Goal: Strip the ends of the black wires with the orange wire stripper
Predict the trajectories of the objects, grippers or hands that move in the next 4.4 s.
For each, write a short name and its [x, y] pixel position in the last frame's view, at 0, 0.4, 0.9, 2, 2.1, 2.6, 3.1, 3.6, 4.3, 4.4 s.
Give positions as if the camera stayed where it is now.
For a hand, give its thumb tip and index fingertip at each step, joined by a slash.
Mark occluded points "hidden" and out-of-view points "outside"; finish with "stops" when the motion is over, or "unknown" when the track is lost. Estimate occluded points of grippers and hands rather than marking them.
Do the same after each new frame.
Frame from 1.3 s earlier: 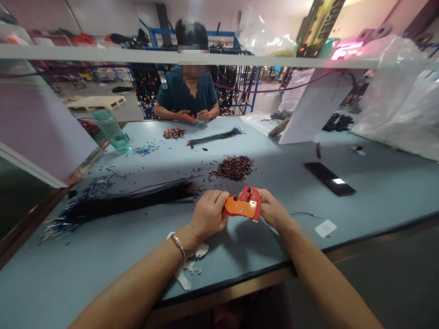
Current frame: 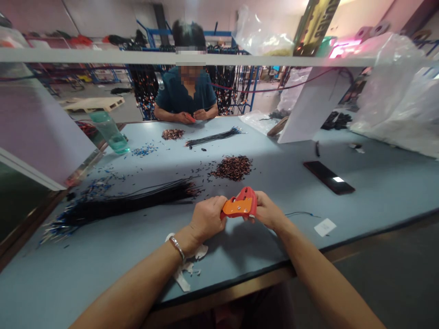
orange wire stripper: [237, 207] [237, 208] [237, 208] [235, 204] [230, 198] [190, 182] [190, 183] [194, 182] [202, 183] [202, 183]
single black wire: [288, 214] [288, 214] [288, 214] [289, 215] [289, 213] [281, 211] [269, 192] [277, 195] stops
left hand: [225, 211]/[227, 207] [226, 211]/[227, 207] [227, 211]/[227, 207] [224, 212]/[225, 209] [225, 207]/[224, 204] [206, 186]/[203, 185] [205, 185]/[202, 184] [210, 187]/[207, 186] [215, 191]/[214, 188] [216, 192]/[214, 188]
right hand: [245, 211]/[242, 212] [242, 211]/[246, 213] [241, 211]/[246, 213] [239, 207]/[244, 214] [238, 203]/[240, 208] [237, 203]/[234, 205] [236, 194]/[234, 198] [244, 190]/[242, 194] stops

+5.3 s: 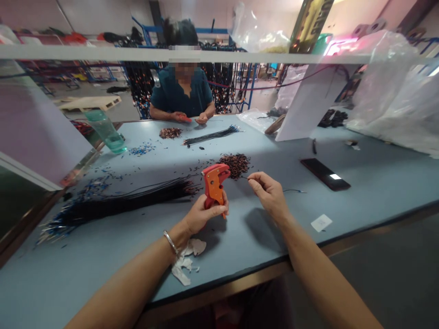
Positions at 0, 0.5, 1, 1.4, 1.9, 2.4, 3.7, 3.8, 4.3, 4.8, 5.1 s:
orange wire stripper: [215, 189] [202, 180] [194, 178] [193, 178] [210, 185] [223, 194] stops
single black wire: [284, 190] [279, 191] [251, 205] [274, 205] [279, 199] [284, 191] stops
left hand: [228, 208]/[227, 200] [216, 194]/[218, 190] [209, 186]/[209, 183] [206, 185]/[206, 182] [218, 197]/[223, 194] [226, 216]/[233, 213] stops
right hand: [250, 180]/[248, 182] [241, 191]/[242, 195] [223, 225]/[224, 228] [237, 196]/[237, 198] [242, 188]/[243, 192] [248, 185]/[246, 187] stops

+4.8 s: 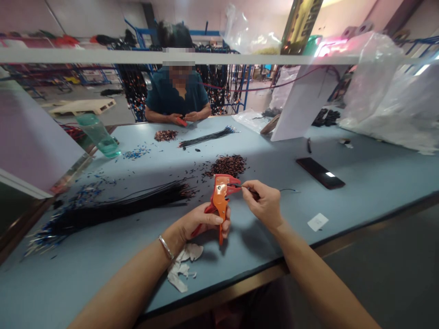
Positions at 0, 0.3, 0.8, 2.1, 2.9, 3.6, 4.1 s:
orange wire stripper: [220, 199] [220, 199] [220, 199] [220, 199] [219, 197] [206, 187] [213, 191]
left hand: [224, 222]/[230, 217] [225, 222]/[229, 217] [225, 221]/[228, 218] [230, 222]/[223, 220] [231, 218]/[221, 217] [218, 200]/[217, 199] [223, 208]/[220, 202]
right hand: [245, 188]/[242, 191] [245, 188]/[242, 191] [246, 188]/[243, 192] [245, 188]/[242, 191] [245, 189]/[240, 189] [251, 181]/[248, 183] [241, 187]/[239, 189]

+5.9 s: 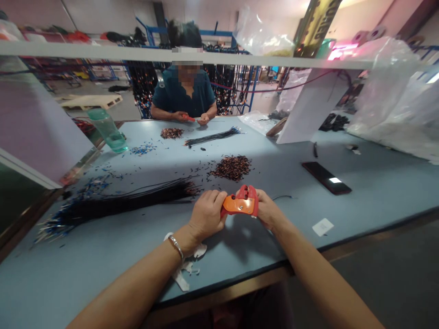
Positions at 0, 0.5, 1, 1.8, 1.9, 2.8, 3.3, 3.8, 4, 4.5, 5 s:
orange wire stripper: [237, 204] [236, 204] [237, 204] [234, 203] [234, 202] [188, 180] [192, 180] [210, 182] [209, 182] [204, 181] [208, 183]
single black wire: [275, 198] [274, 200] [274, 200] [273, 199] [274, 199] [268, 188] [261, 186] [263, 190] [262, 190] [265, 190] [277, 188]
left hand: [226, 209]/[227, 199] [225, 209]/[226, 202] [223, 209]/[225, 205] [224, 208]/[223, 207] [223, 209]/[222, 207] [207, 187]/[201, 184] [209, 188]/[206, 184] [223, 202]/[224, 193] [223, 202]/[223, 193] [220, 196]/[218, 190] [222, 199]/[220, 192]
right hand: [236, 204]/[237, 204] [236, 204]/[236, 203] [236, 206]/[240, 205] [237, 207]/[239, 208] [237, 207]/[238, 207] [240, 197]/[237, 199] [238, 198]/[235, 200] [232, 198]/[231, 201] [231, 199]/[230, 202] [236, 198]/[231, 200] [247, 186]/[246, 191]

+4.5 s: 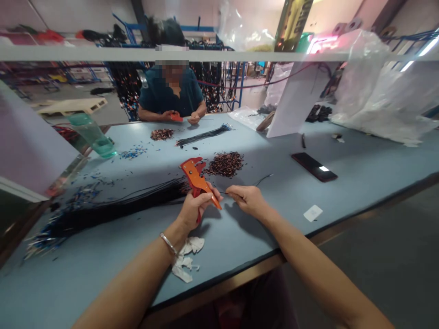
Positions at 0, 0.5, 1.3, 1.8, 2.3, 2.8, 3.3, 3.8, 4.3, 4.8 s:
orange wire stripper: [197, 180] [201, 182] [227, 197] [227, 196] [211, 188] [219, 194] stops
single black wire: [257, 184] [268, 181] stops
left hand: [213, 194]/[212, 187] [216, 196]/[214, 190] [217, 205]/[221, 193] [217, 205]/[220, 193] [221, 205]/[225, 196] [224, 215]/[233, 208] stops
right hand: [231, 193]/[225, 196] [239, 181]/[240, 186] [240, 182]/[237, 185] [239, 182]/[236, 185] [247, 178]/[243, 177] [246, 181]/[243, 183] [244, 183]/[243, 187] [244, 184]/[241, 187] [245, 182]/[242, 184] [245, 183]/[244, 188]

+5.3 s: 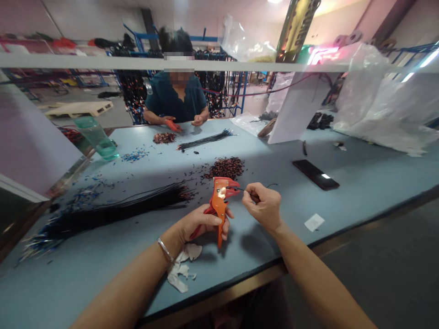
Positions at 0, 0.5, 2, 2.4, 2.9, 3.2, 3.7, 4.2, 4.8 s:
orange wire stripper: [219, 202] [219, 202] [219, 202] [220, 201] [220, 201] [220, 199] [206, 192] [202, 189] [232, 205]
single black wire: [268, 186] [267, 188] [266, 186] [268, 188] [269, 189] [270, 188] [276, 188] [271, 191] [262, 192]
left hand: [222, 222]/[232, 217] [224, 224]/[230, 221] [229, 225]/[223, 223] [231, 221]/[223, 222] [231, 219]/[220, 223] [232, 216]/[220, 220] [219, 203]/[217, 202] [219, 203]/[213, 199] [224, 212]/[223, 202]
right hand: [247, 192]/[247, 198] [246, 192]/[245, 198] [245, 193]/[244, 198] [245, 192]/[242, 195] [245, 191]/[241, 193] [243, 190]/[240, 191] [247, 184]/[245, 186] [240, 191]/[240, 195] [232, 200]/[236, 201]

